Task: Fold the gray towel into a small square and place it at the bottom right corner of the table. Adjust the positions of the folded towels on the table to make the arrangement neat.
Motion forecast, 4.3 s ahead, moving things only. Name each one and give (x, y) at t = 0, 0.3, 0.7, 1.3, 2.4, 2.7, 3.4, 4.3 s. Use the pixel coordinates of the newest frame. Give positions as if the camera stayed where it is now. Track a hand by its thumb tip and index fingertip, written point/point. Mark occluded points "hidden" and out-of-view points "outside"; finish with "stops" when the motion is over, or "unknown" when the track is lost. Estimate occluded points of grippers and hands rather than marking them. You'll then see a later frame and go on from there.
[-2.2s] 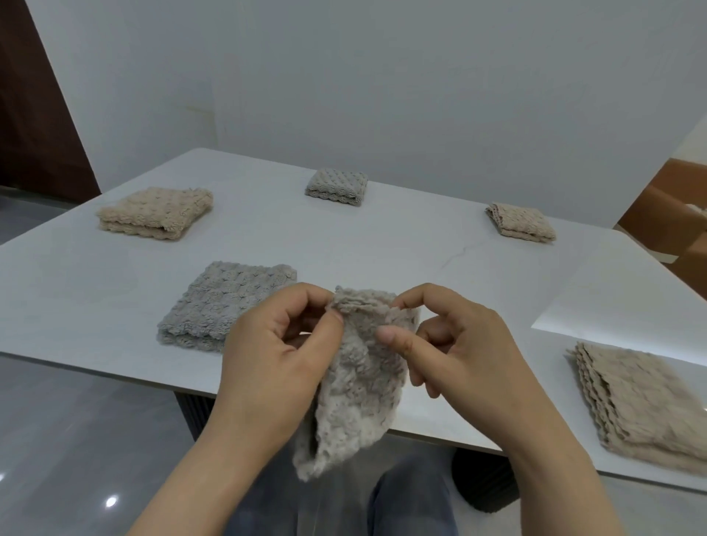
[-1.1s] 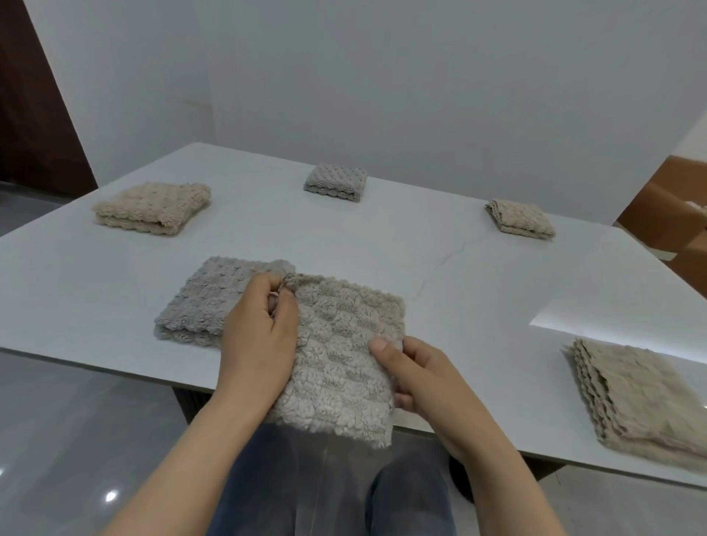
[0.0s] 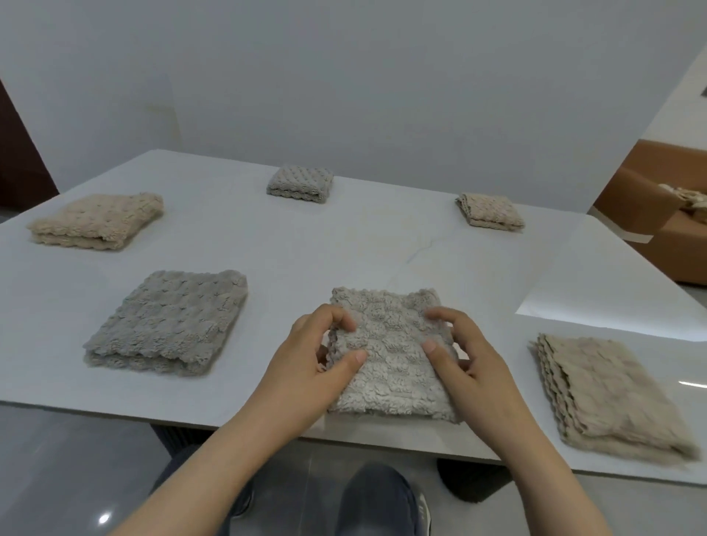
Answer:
light gray textured towel: (390, 354) (482, 328) (565, 294) (596, 281) stops
left hand: (366, 350)/(361, 333) (469, 321)/(467, 299) (568, 289)/(558, 265) (596, 280)/(586, 260) (520, 281)/(516, 258) (436, 290)/(435, 265) (263, 295)/(270, 271) (132, 251)/(152, 257)
right hand: (424, 339)/(421, 315) (511, 317)/(500, 302) (589, 285)/(581, 274) (624, 275)/(619, 263) (562, 277)/(551, 257) (489, 291)/(478, 267) (307, 304)/(300, 281) (239, 248)/(243, 246)

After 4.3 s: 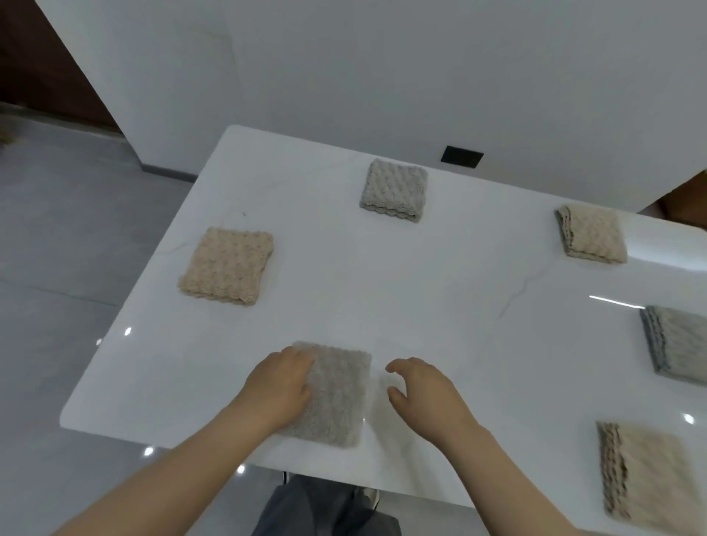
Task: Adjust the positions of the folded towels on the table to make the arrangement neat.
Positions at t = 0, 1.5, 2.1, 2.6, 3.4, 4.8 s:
folded gray towel: (327, 392) (366, 400) (367, 409) (375, 405) (368, 402) (368, 402)
left hand: (307, 374)/(313, 364) (336, 406)/(342, 373) (334, 415)/(341, 382) (344, 414)/(349, 380) (340, 411)/(338, 382) outside
right hand: (391, 378)/(384, 354) (392, 418)/(392, 373) (391, 427)/(391, 382) (403, 424)/(401, 380) (397, 401)/(384, 374) (52, 345)/(55, 334)

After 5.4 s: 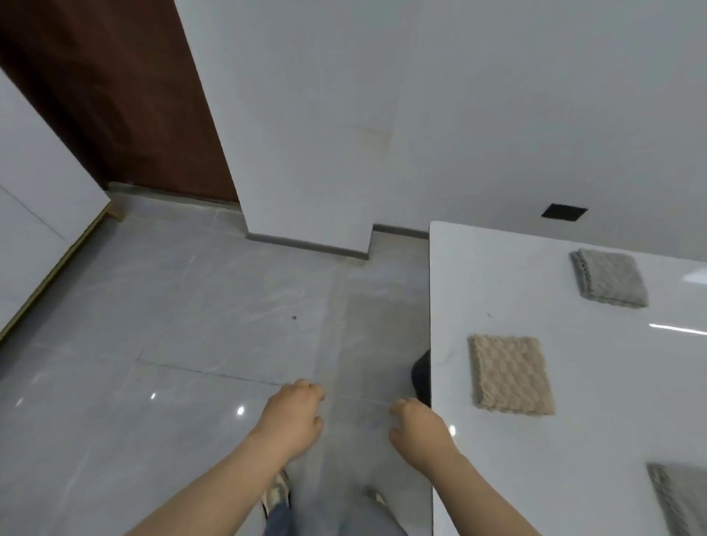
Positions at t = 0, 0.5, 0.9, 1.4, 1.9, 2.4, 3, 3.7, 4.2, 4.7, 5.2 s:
folded beige towel: (511, 375) (511, 375) (511, 375) (511, 375) (511, 375) (508, 371) (507, 365) (494, 358) (492, 359) (506, 358) (509, 356)
left hand: (320, 408)/(323, 389) (377, 336)/(382, 328) (450, 317)/(456, 316) (497, 322)/(502, 328) (510, 305)/(516, 316) (505, 324)/(525, 332) (494, 327)/(516, 337) (477, 318)/(488, 327) (474, 321)/(492, 329) (489, 324)/(503, 331) (492, 323)/(511, 330)
right hand: (398, 425)/(391, 409) (432, 388)/(429, 392) (505, 380)/(498, 378) (530, 405)/(524, 404) (523, 390)/(522, 394) (516, 391)/(532, 401) (504, 373)/(540, 392) (487, 368)/(517, 378) (481, 377)/(497, 382) (502, 374)/(517, 380) (504, 371)/(521, 379)

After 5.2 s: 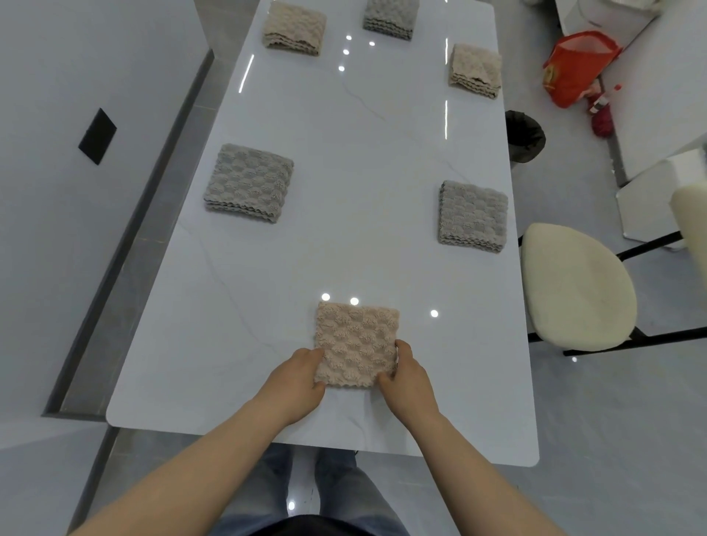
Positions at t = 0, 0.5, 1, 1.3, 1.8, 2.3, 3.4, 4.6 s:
left hand: (325, 372)/(329, 341) (331, 375)/(335, 347) (330, 379)/(334, 354) (325, 376)/(330, 348) (288, 368)/(297, 341) (252, 418)/(251, 394) outside (51, 175)/(75, 167)
right hand: (384, 370)/(386, 344) (391, 374)/(393, 353) (389, 378)/(390, 357) (395, 377)/(398, 358) (376, 379)/(374, 360) (324, 413)/(312, 387) outside/(4, 413) (98, 197)/(124, 190)

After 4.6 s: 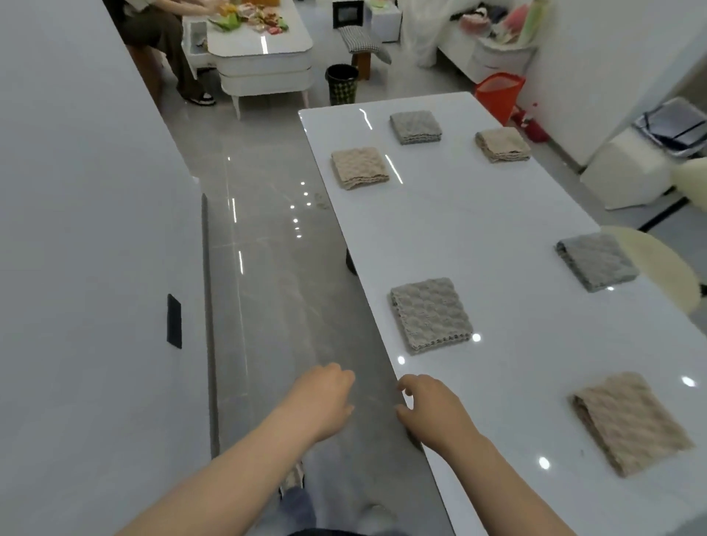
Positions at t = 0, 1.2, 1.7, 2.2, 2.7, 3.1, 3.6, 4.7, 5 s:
left hand: (349, 398)/(344, 379) (390, 259)/(397, 259) (402, 264)/(417, 271) (404, 283)/(435, 276) (399, 292)/(424, 287) (406, 291)/(427, 284) (407, 286)/(426, 279) stops
right hand: (401, 399)/(395, 379) (420, 292)/(418, 294) (426, 306)/(441, 307) (419, 322)/(454, 323) (422, 338)/(455, 328) (430, 331)/(459, 323) (432, 323)/(461, 314) (430, 325)/(459, 317) (427, 321)/(456, 313)

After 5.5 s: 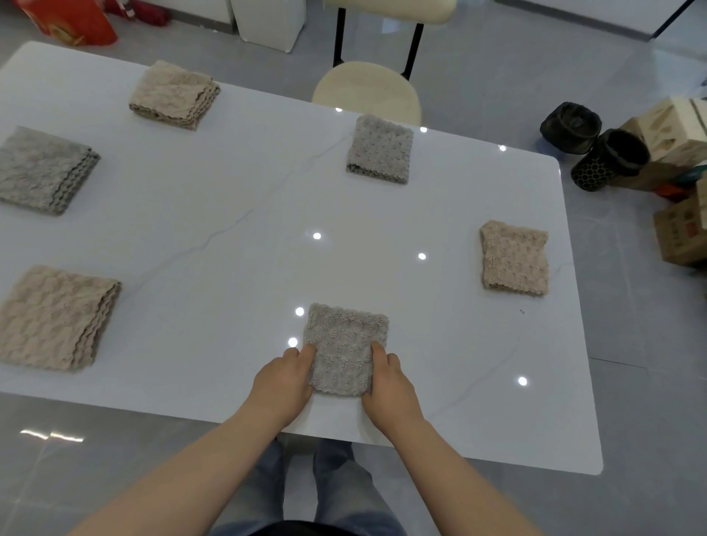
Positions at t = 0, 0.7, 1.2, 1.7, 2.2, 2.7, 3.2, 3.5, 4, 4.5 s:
left hand: (307, 377)/(312, 343) (311, 374)/(315, 336) (305, 371)/(305, 353) (254, 382)/(256, 356) (210, 455)/(201, 431) (127, 502)/(110, 475) outside outside outside outside
right hand: (371, 380)/(374, 337) (373, 377)/(377, 333) (376, 377)/(372, 361) (315, 381)/(310, 362) (263, 408)/(244, 389) (163, 458)/(140, 439) (20, 486)/(19, 456) (5, 445)/(17, 412) (41, 342)/(58, 332) (45, 335)/(49, 331)

